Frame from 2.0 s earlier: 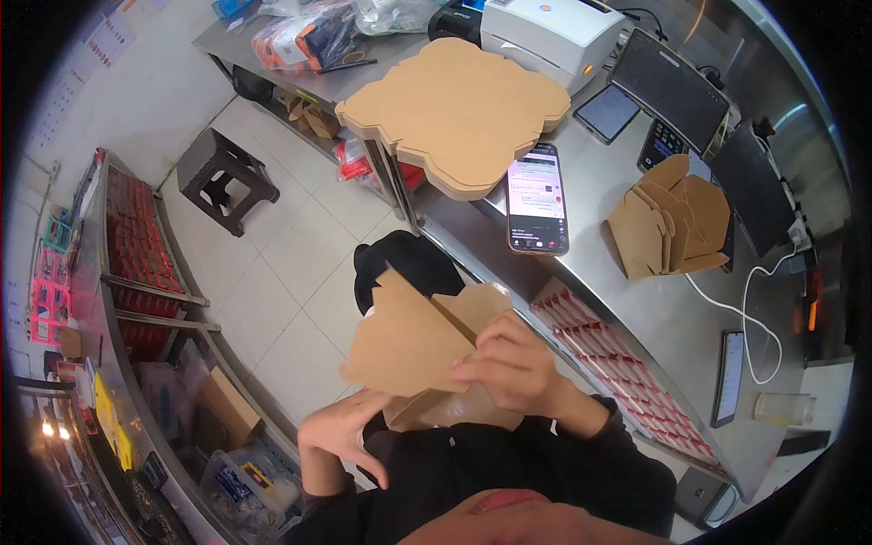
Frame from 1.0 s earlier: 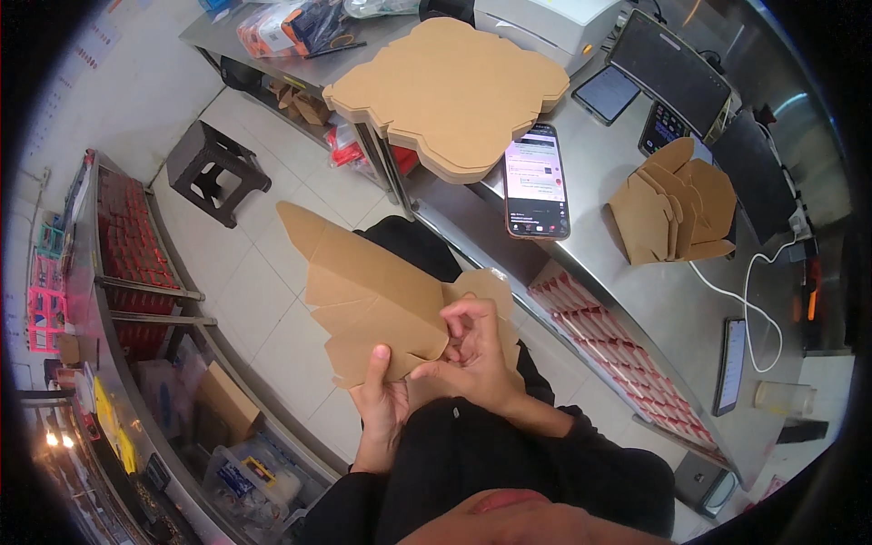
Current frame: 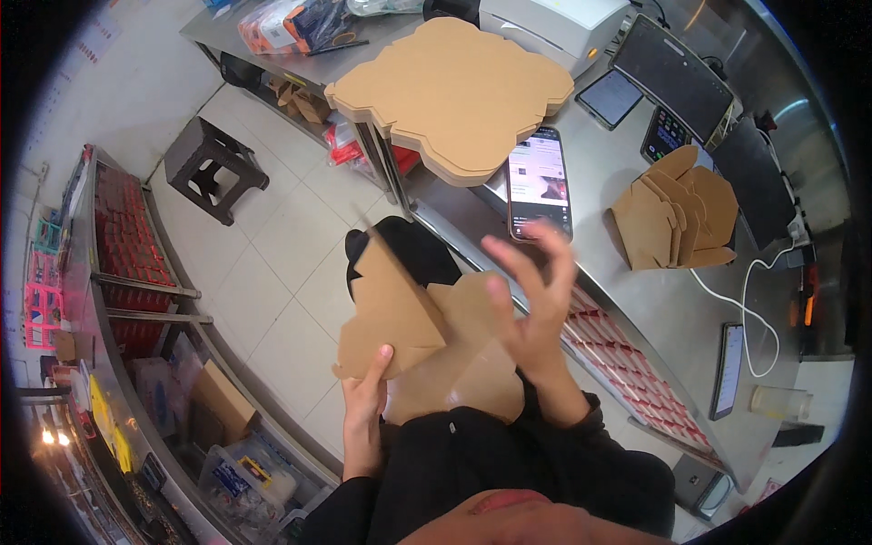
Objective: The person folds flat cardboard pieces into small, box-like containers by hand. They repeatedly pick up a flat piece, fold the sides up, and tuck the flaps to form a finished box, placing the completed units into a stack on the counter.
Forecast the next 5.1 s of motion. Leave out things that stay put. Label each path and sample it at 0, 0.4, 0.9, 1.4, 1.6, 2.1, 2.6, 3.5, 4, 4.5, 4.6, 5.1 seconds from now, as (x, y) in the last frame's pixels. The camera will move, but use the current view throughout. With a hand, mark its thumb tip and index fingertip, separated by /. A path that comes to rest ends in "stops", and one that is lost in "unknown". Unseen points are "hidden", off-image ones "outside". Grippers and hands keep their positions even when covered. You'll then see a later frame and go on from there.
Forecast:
brown cardboard takeout box: (390, 313) (417, 335) (416, 365) (425, 429) (422, 432) (422, 440) (408, 359) (408, 349) (405, 334) (408, 332) (417, 331) (444, 324)
left hand: (384, 350)/(369, 321) (400, 367)/(398, 331) (404, 360)/(401, 347) (420, 421)/(424, 408) (415, 423)/(421, 411) (419, 433)/(402, 433) (420, 437)/(431, 425) (411, 442)/(406, 370) (406, 362)/(384, 334) (419, 360)/(404, 330) (416, 356)/(401, 327) (397, 412)/(302, 351)
right hand: (486, 279)/(496, 234) (434, 328)/(430, 280) (434, 348)/(440, 335) (456, 428)/(461, 429) (441, 440)/(446, 443) (436, 441)/(429, 420) (482, 360)/(465, 344) (463, 393)/(453, 387) (440, 370)/(460, 370) (439, 374)/(483, 278) (438, 372)/(485, 272) (490, 343)/(474, 268)

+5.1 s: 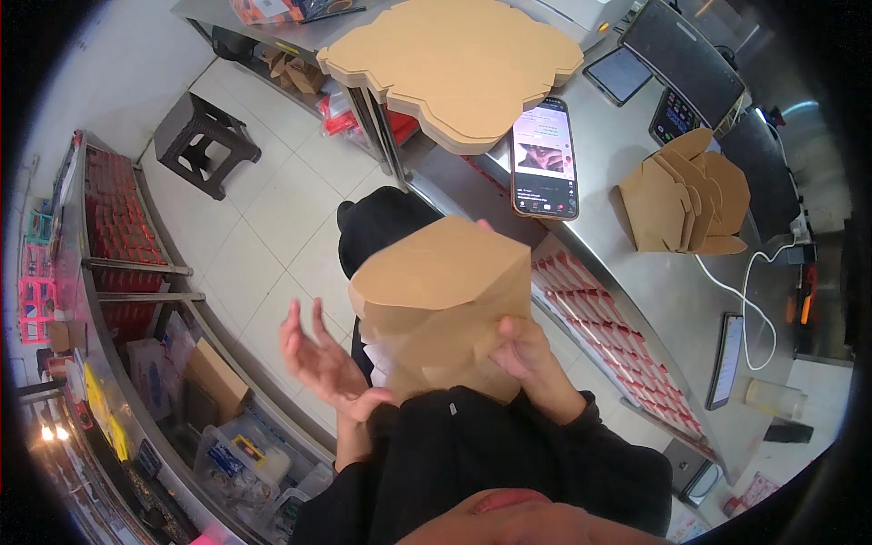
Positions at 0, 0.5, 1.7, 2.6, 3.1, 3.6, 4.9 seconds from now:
brown cardboard takeout box: (443, 300) (379, 302) (766, 292) (720, 190) (722, 204) (728, 216) (726, 234)
brown cardboard takeout box: (470, 381) (470, 381) (470, 381) (470, 381) (470, 381) (470, 381) (431, 335)
stack of nested cardboard boxes: (680, 198) (680, 198) (680, 198) (684, 203) (679, 207) (688, 213) (679, 218)
left hand: (392, 394)/(292, 330) (395, 332)/(319, 280) (587, 372)/(604, 261) (687, 253)/(679, 158) (683, 266)/(679, 144) (682, 279)/(687, 157) (432, 292)/(421, 256)
right hand: (492, 322)/(474, 241) (534, 258)/(556, 220) (735, 299)/(771, 215) (717, 237)/(703, 184) (700, 237)/(674, 202) (672, 263)/(655, 231) (626, 349)/(638, 324)

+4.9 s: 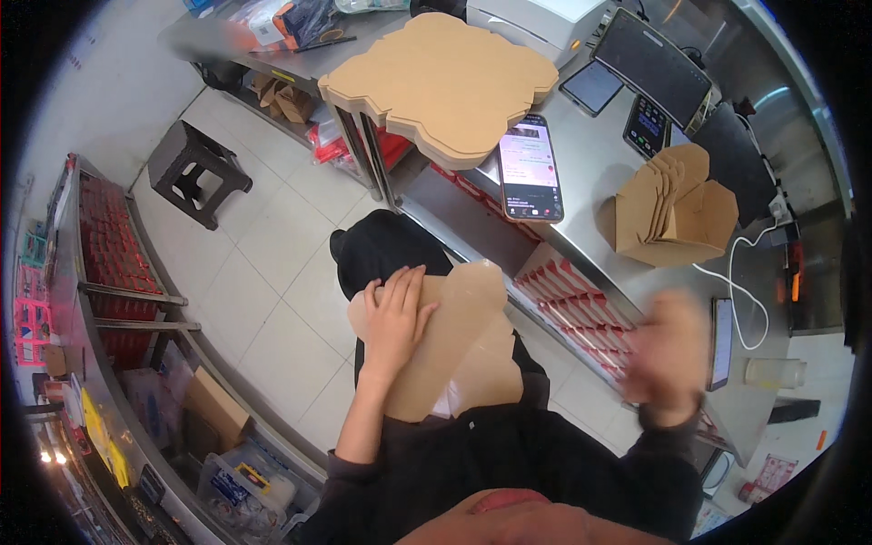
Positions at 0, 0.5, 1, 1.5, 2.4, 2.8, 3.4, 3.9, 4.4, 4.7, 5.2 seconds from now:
brown cardboard takeout box: (436, 341) (425, 321) (393, 275) (407, 296) (417, 306) (390, 282) (411, 291) (418, 293) (418, 300) (413, 267) (397, 284)
left hand: (433, 304)/(421, 269) (377, 326)/(347, 305) (330, 343)/(324, 329) (345, 329)/(344, 319) (405, 336)/(382, 320) (383, 342)/(373, 336) (408, 313)/(401, 314) (422, 303)/(414, 296) (427, 305)/(412, 285) (404, 328)/(398, 317) (415, 383)/(435, 358)
right hand: (621, 326)/(628, 299) (474, 300)/(463, 276) (508, 284)/(487, 265) (494, 286)/(484, 272) (460, 275)/(475, 261) (426, 330)/(421, 326) (445, 319)/(463, 330) (457, 324)/(452, 304) (444, 296)/(436, 256) (526, 212)/(535, 190) (488, 278)/(484, 263)

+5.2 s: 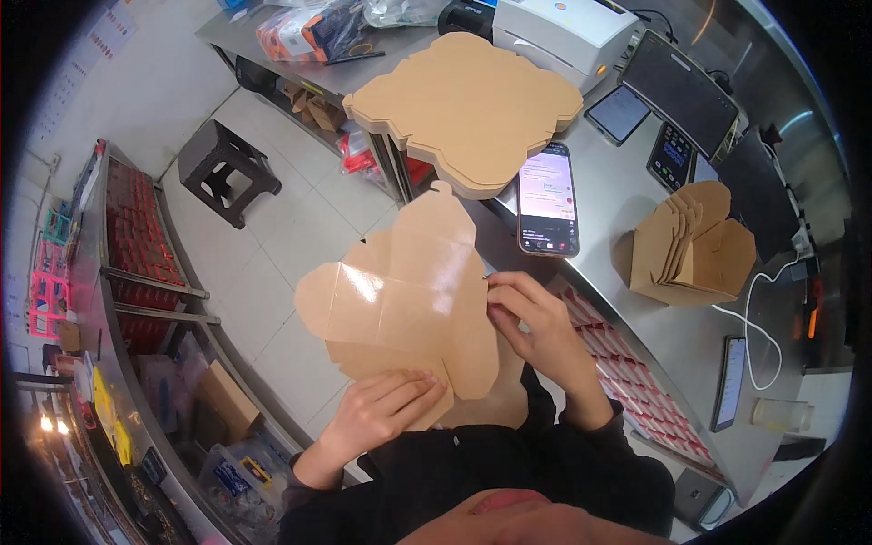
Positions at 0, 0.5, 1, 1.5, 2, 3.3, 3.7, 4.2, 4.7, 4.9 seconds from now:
brown cardboard takeout box: (406, 311) (402, 325) (408, 360) (415, 365) (391, 339) (416, 324) (409, 338) (408, 331) stops
left hand: (418, 404)/(439, 382) (411, 414)/(436, 397) (404, 438)/(420, 424) (395, 470)/(417, 413) (408, 382)/(382, 346) (417, 354)/(401, 325) (404, 352)/(397, 317) (381, 345)/(381, 330) (386, 337)/(391, 315) (383, 329)/(386, 310)
right hand: (496, 309)/(493, 295) (487, 325)/(480, 306) (486, 352)/(483, 338) (466, 369)/(469, 350) (433, 402)/(444, 392) (437, 331)/(444, 284) (424, 321)/(424, 295) (427, 334)/(438, 292) (424, 333)/(422, 297) (418, 325)/(422, 304)

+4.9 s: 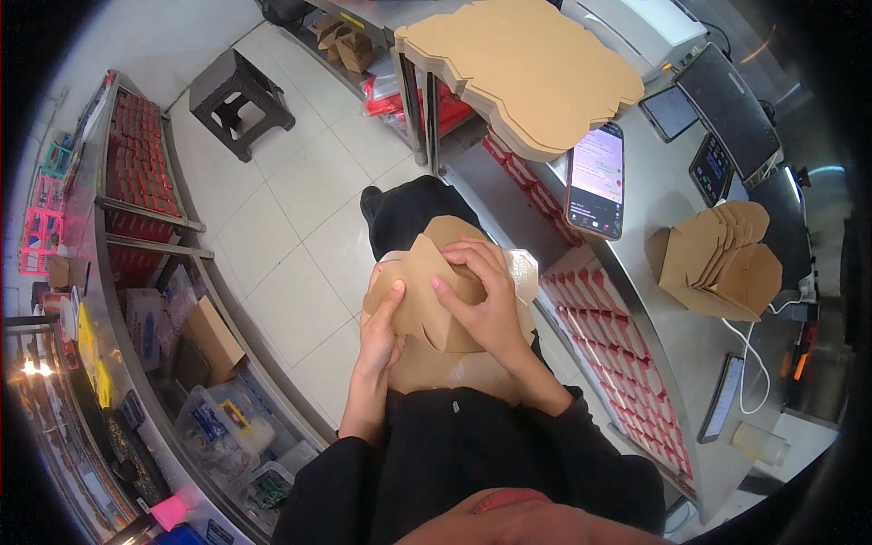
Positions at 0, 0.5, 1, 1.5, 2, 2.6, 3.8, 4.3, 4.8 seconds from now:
brown cardboard takeout box: (433, 289) (434, 332) (450, 374) (447, 394) (443, 397) (439, 340) (425, 325) (421, 302) (424, 292)
left hand: (400, 282)/(404, 262) (419, 313)/(423, 305) (444, 352)/(445, 341) (440, 376)/(437, 373) (453, 399)/(439, 383) (431, 420)/(451, 412) (406, 359)/(406, 311) (421, 325)/(405, 293) (424, 319)/(408, 295)
right hand: (439, 283)/(447, 262) (456, 324)/(439, 310) (476, 369)/(467, 360) (472, 399)/(469, 379) (452, 409)/(455, 376) (506, 340)/(495, 317) (463, 375)/(453, 366) (444, 343)/(460, 331) (456, 335)/(471, 341)

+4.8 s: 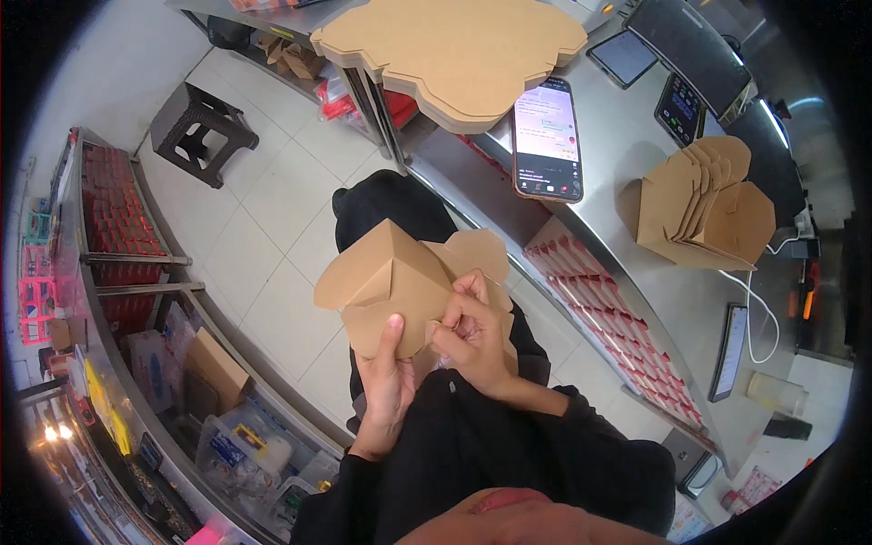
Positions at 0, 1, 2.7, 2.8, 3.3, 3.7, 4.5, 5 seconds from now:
brown cardboard takeout box: (388, 290) (404, 278) (382, 280) (381, 281) (387, 286) (398, 271) (436, 298) (457, 269)
left hand: (391, 318)/(375, 295) (411, 302)/(395, 276) (389, 307)/(359, 276) (383, 309)/(358, 277) (360, 303)/(358, 278) (368, 322)/(337, 282) (447, 363)/(389, 284) (462, 330)/(408, 255)
right hand: (426, 329)/(443, 333) (427, 304)/(458, 259) (506, 215)/(516, 173) (459, 264)/(465, 217) (406, 317)/(422, 236) (439, 288)/(456, 213) (543, 282)/(487, 211) (564, 302)/(549, 240)

